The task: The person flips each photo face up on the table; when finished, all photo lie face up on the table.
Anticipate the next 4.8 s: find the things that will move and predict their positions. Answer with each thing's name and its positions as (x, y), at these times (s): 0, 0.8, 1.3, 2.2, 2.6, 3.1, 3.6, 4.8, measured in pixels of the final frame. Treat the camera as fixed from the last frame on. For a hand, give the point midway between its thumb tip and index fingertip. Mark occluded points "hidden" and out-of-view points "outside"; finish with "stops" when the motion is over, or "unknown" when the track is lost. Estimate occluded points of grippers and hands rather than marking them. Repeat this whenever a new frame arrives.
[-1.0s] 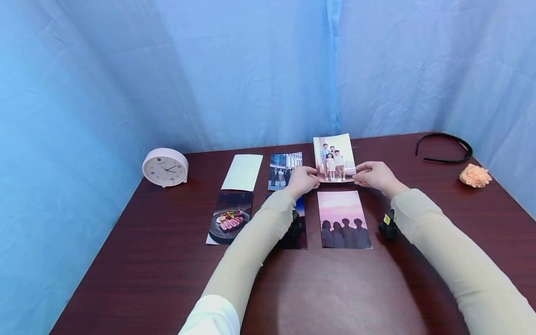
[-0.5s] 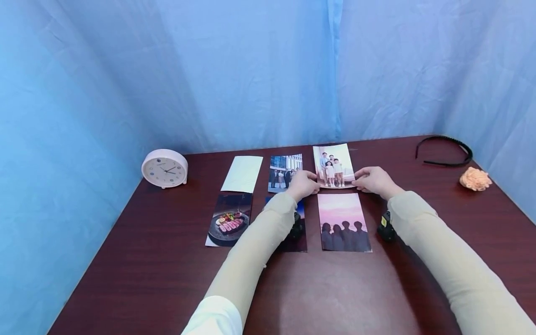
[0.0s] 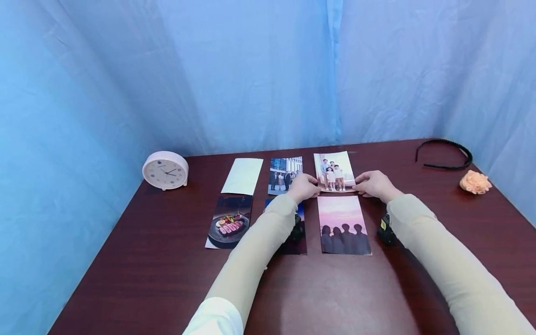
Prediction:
left hand: (323, 185) (321, 182) (312, 179) (247, 171) (230, 174) (232, 178) (235, 180) (241, 185)
right hand: (357, 185) (360, 185) (354, 180) (298, 175) (277, 173) (257, 180) (251, 184) (248, 189)

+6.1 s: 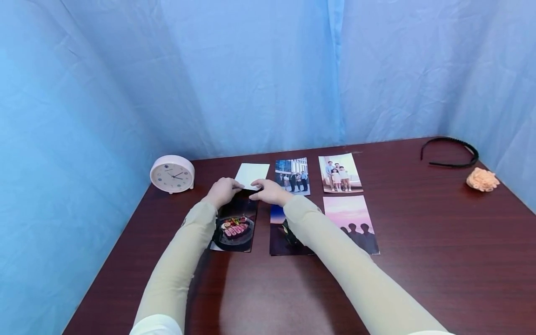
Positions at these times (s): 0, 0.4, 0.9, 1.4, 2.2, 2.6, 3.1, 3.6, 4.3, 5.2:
ramen bowl photo: (251, 176) (249, 179) (249, 175) (259, 159) (261, 155) (263, 161) (265, 178) (268, 185) (267, 183) (267, 170)
left hand: (247, 188) (246, 177) (240, 162) (233, 168) (247, 175) (245, 176) (244, 177) (248, 175) (245, 165) (253, 191)
right hand: (255, 190) (260, 182) (269, 166) (282, 164) (284, 171) (293, 164) (301, 159) (291, 177) (292, 180) (290, 174)

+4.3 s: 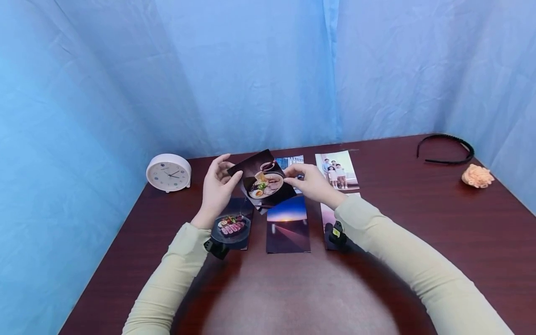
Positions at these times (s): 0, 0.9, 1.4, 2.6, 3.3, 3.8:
ramen bowl photo: (263, 181) (262, 168) (257, 166) (252, 173) (245, 173) (244, 176)
left hand: (241, 164) (249, 189) (247, 189) (241, 188) (233, 186) (231, 187)
right hand: (288, 178) (286, 172) (283, 171) (275, 184) (265, 185) (265, 185)

